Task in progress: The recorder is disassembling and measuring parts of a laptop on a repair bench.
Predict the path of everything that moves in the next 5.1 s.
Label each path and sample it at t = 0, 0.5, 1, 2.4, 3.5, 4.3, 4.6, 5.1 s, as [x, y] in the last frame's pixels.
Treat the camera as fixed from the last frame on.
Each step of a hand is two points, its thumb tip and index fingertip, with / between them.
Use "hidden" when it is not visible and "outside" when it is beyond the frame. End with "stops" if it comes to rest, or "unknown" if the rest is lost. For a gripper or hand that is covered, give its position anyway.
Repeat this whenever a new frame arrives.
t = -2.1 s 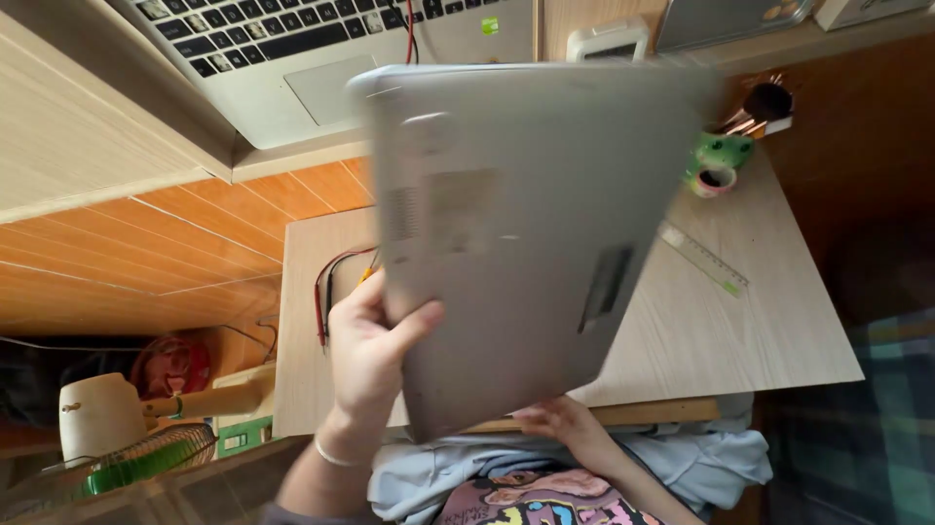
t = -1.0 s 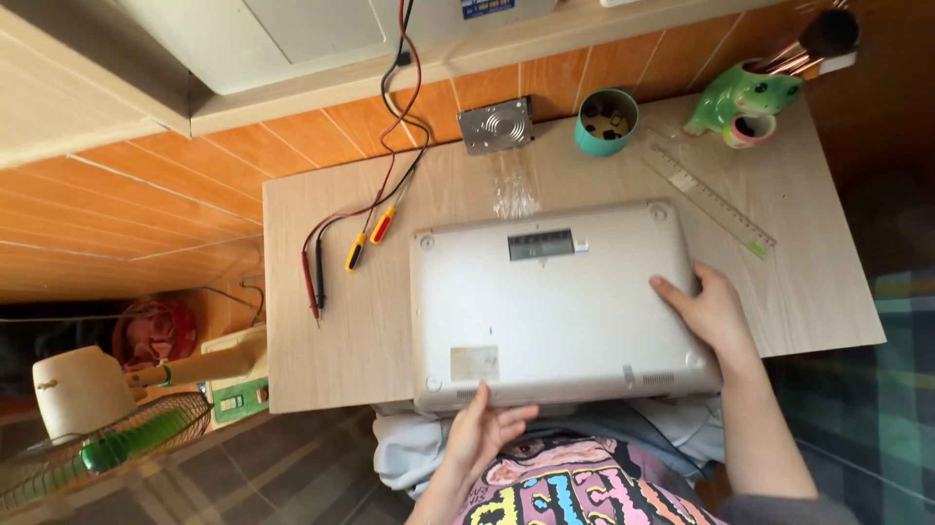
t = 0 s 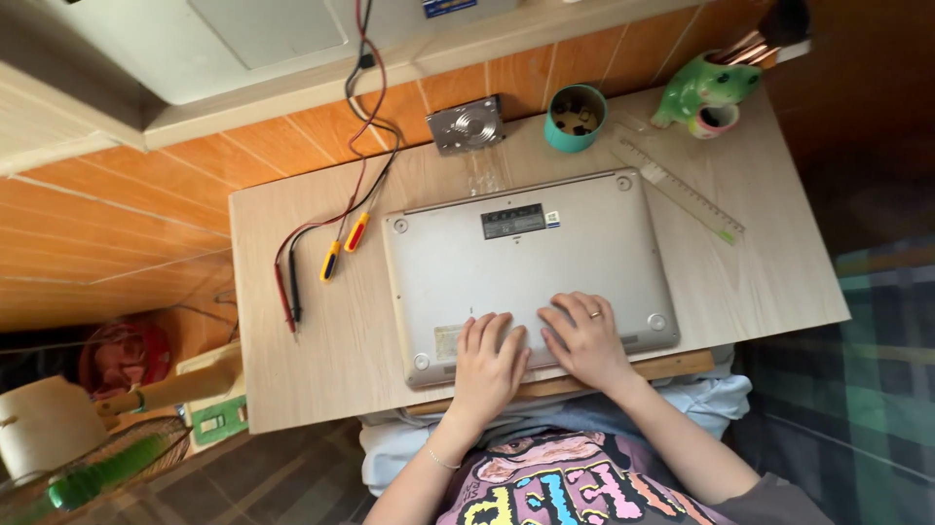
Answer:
silver laptop with labelled underside: [529, 277] [520, 280] [519, 290] [517, 293] [531, 285] [526, 280] stops
red and yellow screwdriver: [358, 229] [358, 229] [358, 229] [358, 229] [360, 223] [381, 295] [373, 297] [371, 291]
small clear plastic lid: [633, 124] [633, 124] [633, 124] [633, 124] [633, 124] [621, 145] [617, 152] [530, 165]
left hand: [526, 352]/[520, 327] [436, 326]/[409, 301] [425, 332]/[404, 311] [387, 323]/[386, 315] [365, 232]/[358, 217] [383, 293]/[384, 293] stops
right hand: [546, 334]/[545, 312] [631, 293]/[661, 266] [623, 305]/[655, 273] [773, 15]/outside [603, 300]/[624, 269] [621, 136]/[629, 122] [622, 168]/[624, 163] [552, 180]/[549, 159]

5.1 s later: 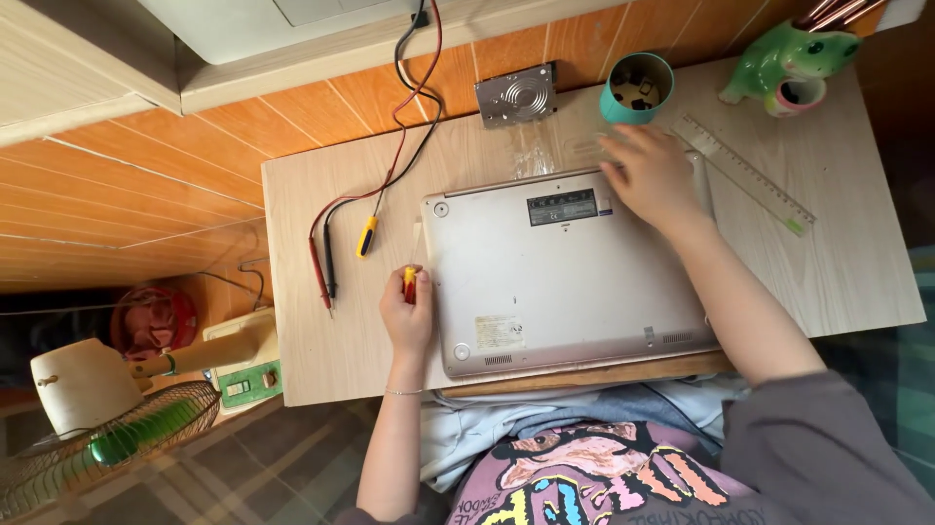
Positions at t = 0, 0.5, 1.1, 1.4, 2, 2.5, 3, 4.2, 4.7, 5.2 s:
silver laptop with labelled underside: [573, 270] [573, 260] [585, 319] [581, 323] [587, 319] [573, 317] [584, 297] [589, 287] [579, 293] [571, 292]
red and yellow screwdriver: [411, 279] [429, 281] [432, 344] [423, 320] [479, 120] [445, 182] [434, 210] [374, 309] [369, 259] [362, 244]
grey metal drive with circular pattern: [516, 96] [516, 96] [516, 96] [516, 96] [517, 97] [503, 178] hidden hidden hidden hidden
left hand: [421, 273]/[420, 272] [438, 277]/[426, 260] [443, 341]/[432, 319] [435, 315]/[430, 306] [494, 111]/[497, 107] [471, 180]/[482, 178] [443, 209]/[451, 188] [375, 317]/[377, 295] [369, 265]/[366, 256] [358, 256]/[370, 238]
right hand: [605, 164]/[605, 141] [658, 253]/[708, 221] [665, 322]/[709, 286] [664, 339]/[709, 293] [555, 241]/[563, 214] [518, 286]/[553, 227] [532, 253]/[569, 203] [545, 243]/[583, 194] [517, 259]/[553, 196] [441, 298]/[459, 214]

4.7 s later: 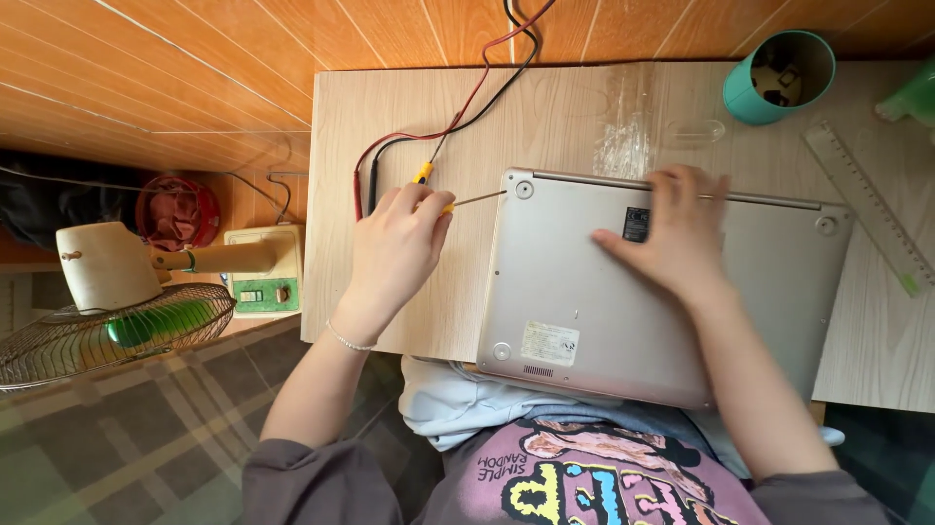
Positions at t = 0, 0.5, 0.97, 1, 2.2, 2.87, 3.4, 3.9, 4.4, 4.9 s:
red and yellow screwdriver: [449, 207] [444, 188] [484, 180] [489, 181] hidden hidden [500, 179] [463, 179] [427, 190] outside
left hand: [447, 213]/[447, 203] [438, 200]/[455, 184] [460, 199]/[459, 190] [465, 200]/[463, 191] [504, 167]/[479, 162] [505, 153]/[496, 151] [493, 171]/[494, 152] [474, 182]/[445, 180] [417, 198]/[436, 189] outside
right hand: [596, 240]/[655, 178] [505, 263]/[547, 176] [504, 262]/[546, 175] [503, 262]/[546, 175] [503, 263]/[549, 176] [508, 258]/[554, 169] [507, 261]/[554, 174] [509, 259]/[552, 173] [511, 261]/[550, 179] [510, 263]/[548, 180]

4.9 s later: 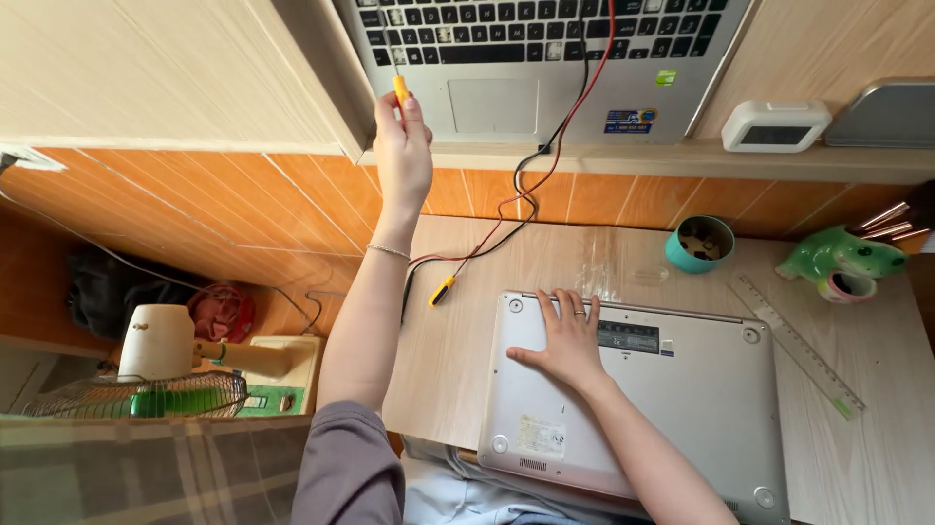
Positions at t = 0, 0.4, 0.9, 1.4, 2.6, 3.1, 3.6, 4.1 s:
red and yellow screwdriver: [400, 90] [397, 90] [395, 85] [394, 76] [432, 74] [465, 118] [454, 298] [473, 312]
left hand: [409, 98]/[411, 99] [405, 96]/[406, 101] [403, 91]/[399, 91] [405, 83]/[400, 82] [444, 87]/[433, 74] [466, 132]/[467, 120] [452, 308]/[458, 292] [470, 312]/[476, 317]

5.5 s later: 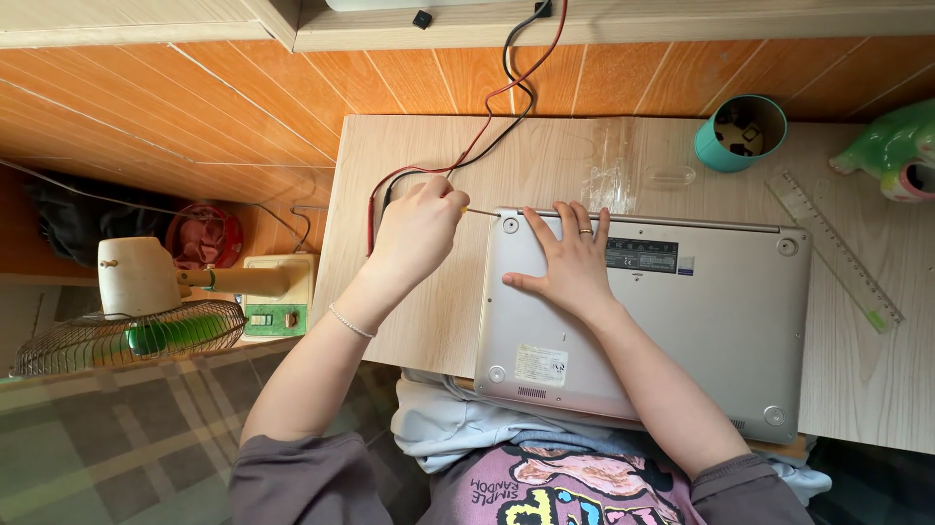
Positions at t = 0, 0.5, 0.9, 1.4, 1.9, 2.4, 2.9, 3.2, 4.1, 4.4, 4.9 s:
red and yellow screwdriver: [465, 209] [462, 209] [470, 207] [480, 204] [489, 201] [491, 203] [491, 204] [492, 204] [494, 204] [488, 203] [435, 203]
left hand: [449, 213]/[459, 207] [448, 214]/[456, 207] [475, 223]/[474, 219] [499, 221]/[494, 219] [490, 181]/[478, 177] [491, 191]/[474, 180] [493, 194]/[495, 188] [482, 191]/[496, 181] [501, 181]/[485, 185] [492, 190]/[473, 190] [421, 194]/[423, 193]

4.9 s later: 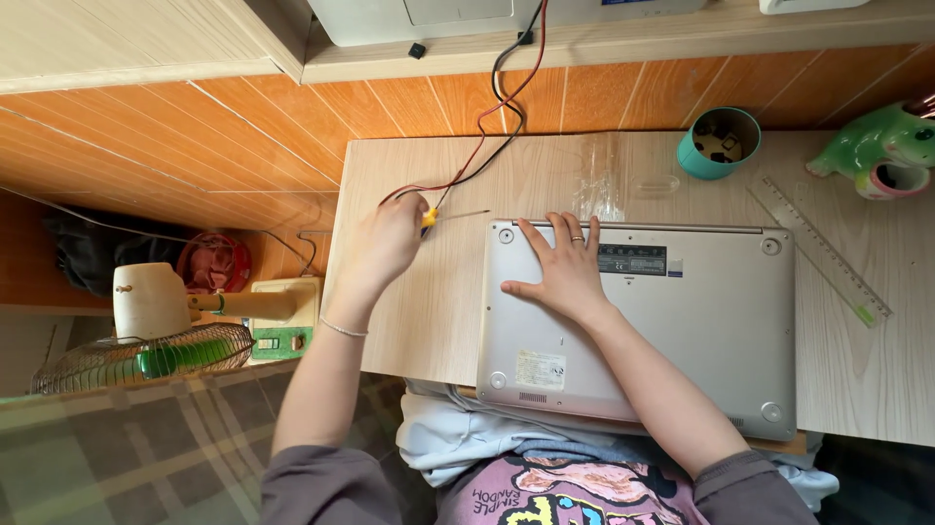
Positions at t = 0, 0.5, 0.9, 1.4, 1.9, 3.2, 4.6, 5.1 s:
red and yellow screwdriver: [431, 219] [486, 231] [495, 232] [466, 215] [444, 214] hidden [482, 232] [496, 234]
left hand: [417, 211]/[420, 211] [494, 235]/[493, 225] [498, 238]/[488, 229] [486, 219]/[464, 208] [440, 221]/[448, 215] [482, 206]/[479, 204] [488, 235]/[485, 220] [496, 239]/[490, 227]
right hand: [502, 291]/[524, 223] [506, 292]/[526, 224] [505, 292]/[524, 222] [503, 293]/[524, 223] [495, 295]/[499, 235] [493, 294]/[501, 235] stops

